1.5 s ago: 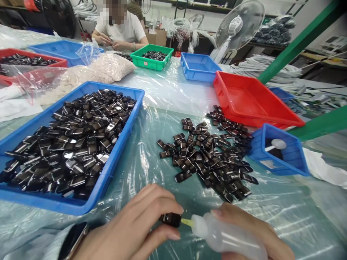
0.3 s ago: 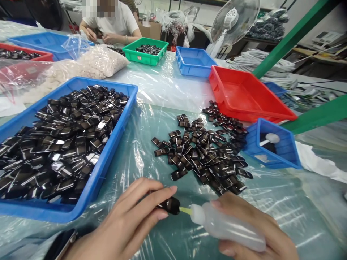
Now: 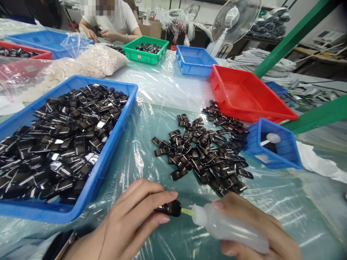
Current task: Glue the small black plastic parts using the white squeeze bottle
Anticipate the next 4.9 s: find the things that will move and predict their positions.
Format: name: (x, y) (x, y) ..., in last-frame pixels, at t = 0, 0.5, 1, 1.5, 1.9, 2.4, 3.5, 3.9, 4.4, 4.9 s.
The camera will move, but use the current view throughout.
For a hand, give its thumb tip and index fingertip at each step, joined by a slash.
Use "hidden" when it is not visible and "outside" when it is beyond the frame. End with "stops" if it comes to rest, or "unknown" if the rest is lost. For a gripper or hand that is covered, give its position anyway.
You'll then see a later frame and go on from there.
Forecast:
white squeeze bottle with yellow nozzle: (229, 227) (228, 225) (206, 194) (190, 191) (190, 191) (190, 191) (205, 183) (220, 187) (220, 214) (223, 215)
small black plastic part: (170, 208) (172, 210) (150, 176) (149, 181) (162, 199) (166, 227) hidden hidden hidden hidden
left hand: (164, 215)/(177, 197) (163, 214)/(178, 199) (148, 178)/(157, 168) (148, 185)/(158, 175) (152, 205)/(167, 193) (158, 226)/(176, 212) (163, 158)/(168, 151) (161, 182)/(160, 192) (159, 187)/(171, 182) (163, 194)/(168, 184)
right hand: (224, 242)/(215, 206) (224, 241)/(215, 206) (203, 198)/(202, 176) (186, 216)/(175, 202) (169, 210)/(160, 209) (179, 233)/(185, 233) (203, 189)/(203, 174) (217, 188)/(216, 173) (206, 219)/(208, 195) (208, 218)/(208, 194)

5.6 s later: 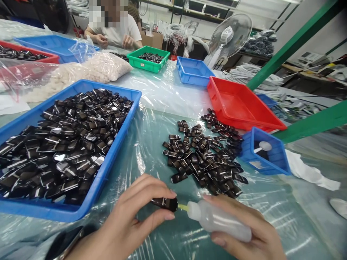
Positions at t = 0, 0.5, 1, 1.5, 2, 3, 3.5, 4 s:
white squeeze bottle with yellow nozzle: (220, 220) (219, 220) (217, 219) (219, 219) (221, 219) (216, 189) (198, 185) (198, 185)
small black plastic part: (165, 204) (167, 208) (164, 208) (168, 202) (170, 204) (155, 179) (155, 181) (162, 194)
left hand: (171, 211)/(176, 199) (173, 217)/(178, 204) (171, 216)/(175, 206) (164, 205)/(178, 192) (165, 206)/(177, 195) (154, 181)/(163, 172) (154, 183)/(165, 173) (158, 196)/(171, 186)
right hand: (207, 228)/(207, 198) (210, 234)/(207, 201) (213, 235)/(206, 202) (209, 236)/(205, 200) (214, 235)/(205, 202) (211, 195)/(209, 179) (195, 207)/(185, 206) (181, 201)/(174, 207)

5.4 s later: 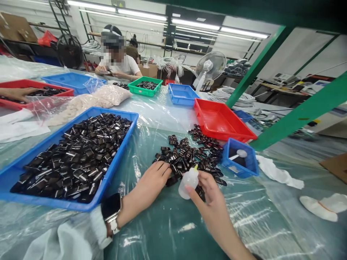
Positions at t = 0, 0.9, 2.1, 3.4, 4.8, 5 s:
white squeeze bottle with yellow nozzle: (189, 183) (198, 201) (190, 203) (189, 200) (190, 195) (190, 186)
small black plastic part: hidden (150, 184) (155, 203) (155, 200) (151, 191) (143, 178)
left hand: (166, 175)/(170, 176) (152, 187)/(158, 182) (159, 211)/(164, 199) (158, 205)/(165, 192) (151, 193)/(159, 183) (143, 180)/(150, 178)
right hand: (187, 182)/(190, 174) (188, 207)/(189, 190) (187, 220)/(185, 194) (189, 219)/(184, 193) (189, 204)/(187, 186) (187, 193)/(187, 180)

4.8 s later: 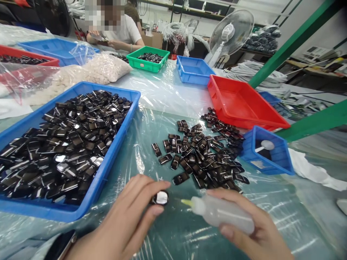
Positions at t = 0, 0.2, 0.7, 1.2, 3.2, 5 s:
white squeeze bottle with yellow nozzle: (222, 214) (215, 194) (205, 191) (205, 191) (205, 191) (227, 238)
small black plastic part: (159, 198) (148, 178) (147, 178) (151, 197) hidden hidden
left hand: (159, 203)/(170, 187) (147, 182)/(157, 176) (148, 181)/(157, 171) (151, 202)/(162, 188) unknown
right hand: (213, 217)/(209, 192) (207, 198)/(205, 180) (180, 218)/(176, 210) (172, 191)/(165, 201) (215, 194)/(241, 171) (217, 251)/(211, 214)

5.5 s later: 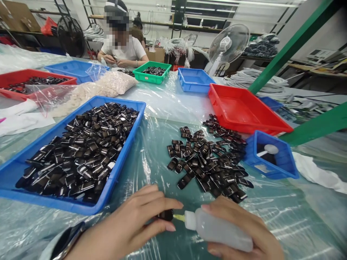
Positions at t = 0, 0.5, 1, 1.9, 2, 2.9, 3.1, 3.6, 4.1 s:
white squeeze bottle with yellow nozzle: (218, 230) (212, 224) (210, 223) (214, 215) (213, 214) (216, 199) (202, 192) (202, 189) (202, 189)
small black plastic part: (165, 214) (163, 218) (162, 218) (168, 209) (168, 209) (155, 186) (151, 182) (158, 193) (162, 202)
left hand: (175, 221)/(186, 208) (177, 232)/(186, 210) (175, 228)/(184, 211) (166, 212)/(177, 195) (166, 213)/(178, 197) (154, 191)/(164, 178) (152, 184)/(159, 176) (156, 198)/(165, 186) (159, 207)/(170, 196)
right hand: (206, 242)/(205, 208) (204, 237)/(204, 207) (200, 238)/(201, 206) (207, 232)/(203, 203) (208, 233)/(204, 201) (213, 206)/(210, 182) (200, 197)/(198, 183) (171, 198)/(168, 182) (173, 194)/(169, 195)

